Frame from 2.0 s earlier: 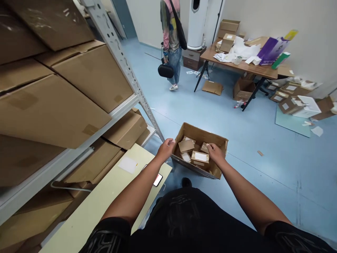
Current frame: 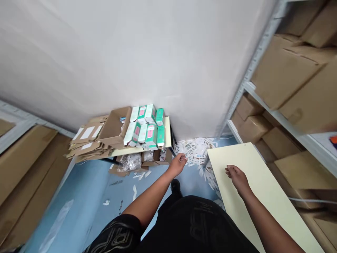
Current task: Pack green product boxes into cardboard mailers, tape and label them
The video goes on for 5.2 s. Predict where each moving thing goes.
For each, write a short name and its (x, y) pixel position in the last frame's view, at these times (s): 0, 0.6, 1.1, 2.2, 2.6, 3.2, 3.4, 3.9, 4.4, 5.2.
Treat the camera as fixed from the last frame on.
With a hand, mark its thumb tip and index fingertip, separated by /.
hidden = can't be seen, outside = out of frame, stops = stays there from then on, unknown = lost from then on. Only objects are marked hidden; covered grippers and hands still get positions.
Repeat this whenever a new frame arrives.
green product box: hidden hidden hidden (149, 117) (216, 150) (294, 168) (281, 172) (277, 169) (283, 175) (280, 178)
left hand: (187, 159)/(186, 157) (131, 140)/(128, 134) (133, 139)/(126, 133) (161, 135)/(167, 132) (206, 146)/(207, 159) (256, 168)/(259, 161) (256, 172)/(262, 170) (254, 172)/(263, 177) (265, 175)/(268, 176) (255, 176)/(261, 179)
right hand: (228, 167)/(226, 168) (164, 142)/(166, 144) (159, 137)/(161, 140) (175, 132)/(175, 131) (223, 157)/(222, 153) unknown

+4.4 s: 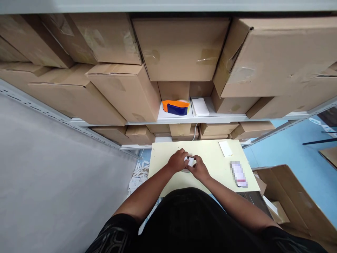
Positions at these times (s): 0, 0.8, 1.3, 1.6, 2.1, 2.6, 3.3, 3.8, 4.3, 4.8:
green product box: (190, 162) (192, 165) (193, 164) (193, 167) (195, 173) (215, 171) stops
pink tumbler with silver lid: hidden (191, 166) (192, 164) (189, 160) (181, 158) (186, 160) stops
left hand: (186, 158)/(187, 156) (187, 167)/(189, 163) (190, 170)/(187, 163) (190, 164)/(187, 158) (171, 149)/(173, 140) (188, 153)/(184, 148) (190, 153)/(186, 148) (191, 155)/(188, 150) (191, 156)/(187, 150) (190, 157)/(183, 149)
right hand: (187, 165)/(192, 159) (199, 166)/(197, 157) (188, 172)/(190, 160) (188, 171)/(190, 160) (198, 164)/(195, 157) (192, 171)/(191, 162) (190, 173)/(190, 163) (191, 168)/(190, 164) (192, 168)/(191, 165) (188, 173)/(193, 166)

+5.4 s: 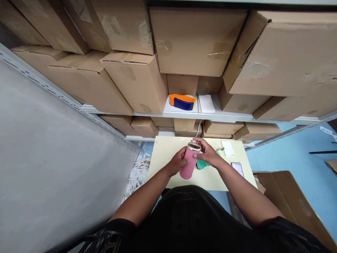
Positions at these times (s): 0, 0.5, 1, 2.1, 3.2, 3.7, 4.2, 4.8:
green product box: (205, 162) (205, 162) (205, 162) (198, 154) hidden hidden (192, 161) (195, 160)
pink tumbler with silver lid: (190, 160) (188, 151) (187, 147) (225, 145) (199, 160) (199, 161) (193, 164) hidden
left hand: (192, 162)/(194, 149) (180, 157)/(181, 151) (176, 166)/(176, 165) (192, 166)/(190, 155) unknown
right hand: (193, 156)/(193, 140) (189, 153)/(191, 143) (188, 149)/(190, 141) (231, 147)/(240, 141) (201, 166)/(204, 152) (201, 166)/(203, 154) (199, 167)/(200, 156) (199, 164)/(199, 161)

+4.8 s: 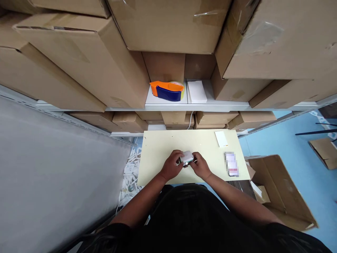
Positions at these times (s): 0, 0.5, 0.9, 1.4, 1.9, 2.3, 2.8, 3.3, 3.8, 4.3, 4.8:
green product box: (186, 159) (186, 161) (186, 161) (185, 159) (186, 161) (185, 162) (159, 143) (156, 138) stops
orange and blue tape dispenser: (167, 91) (167, 91) (167, 91) (167, 91) (167, 91) (167, 91) (167, 91) (167, 91) (164, 91) (193, 143) (207, 155)
left hand: (182, 164)/(184, 156) (183, 168)/(185, 163) (183, 167)/(185, 163) (182, 167)/(184, 162) (184, 171)/(185, 166) (184, 171)/(178, 158) (158, 150)/(155, 141) (151, 149)/(149, 142) (147, 176)/(148, 175) (147, 180)/(150, 175) (166, 186)/(168, 182)
right hand: (191, 161)/(191, 158) (192, 165)/(190, 157) (191, 163)/(190, 157) (191, 162)/(189, 157) (192, 165)/(191, 158) (190, 170)/(186, 160) (161, 153)/(161, 145) (160, 143)/(160, 137) (167, 97)/(171, 94) (194, 152)/(197, 149) (208, 161)/(208, 158)

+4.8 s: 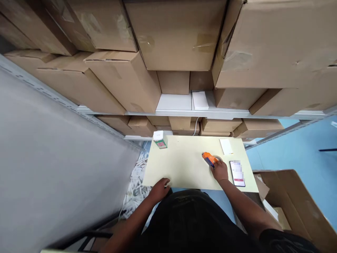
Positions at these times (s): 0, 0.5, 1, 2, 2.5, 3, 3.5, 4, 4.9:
left hand: (169, 186)/(170, 183) (175, 201)/(175, 195) outside/(151, 251) outside unknown
right hand: (212, 167)/(211, 164) (207, 166)/(206, 162) (178, 196)/(178, 192) outside outside outside outside unknown

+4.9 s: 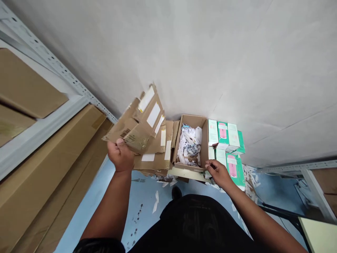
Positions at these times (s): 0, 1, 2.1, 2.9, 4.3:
foldable cardboard mailer with white patches: (138, 123) outside outside outside outside
left hand: (121, 140)/(121, 137) outside outside outside outside
right hand: (207, 165)/(205, 164) outside outside outside outside

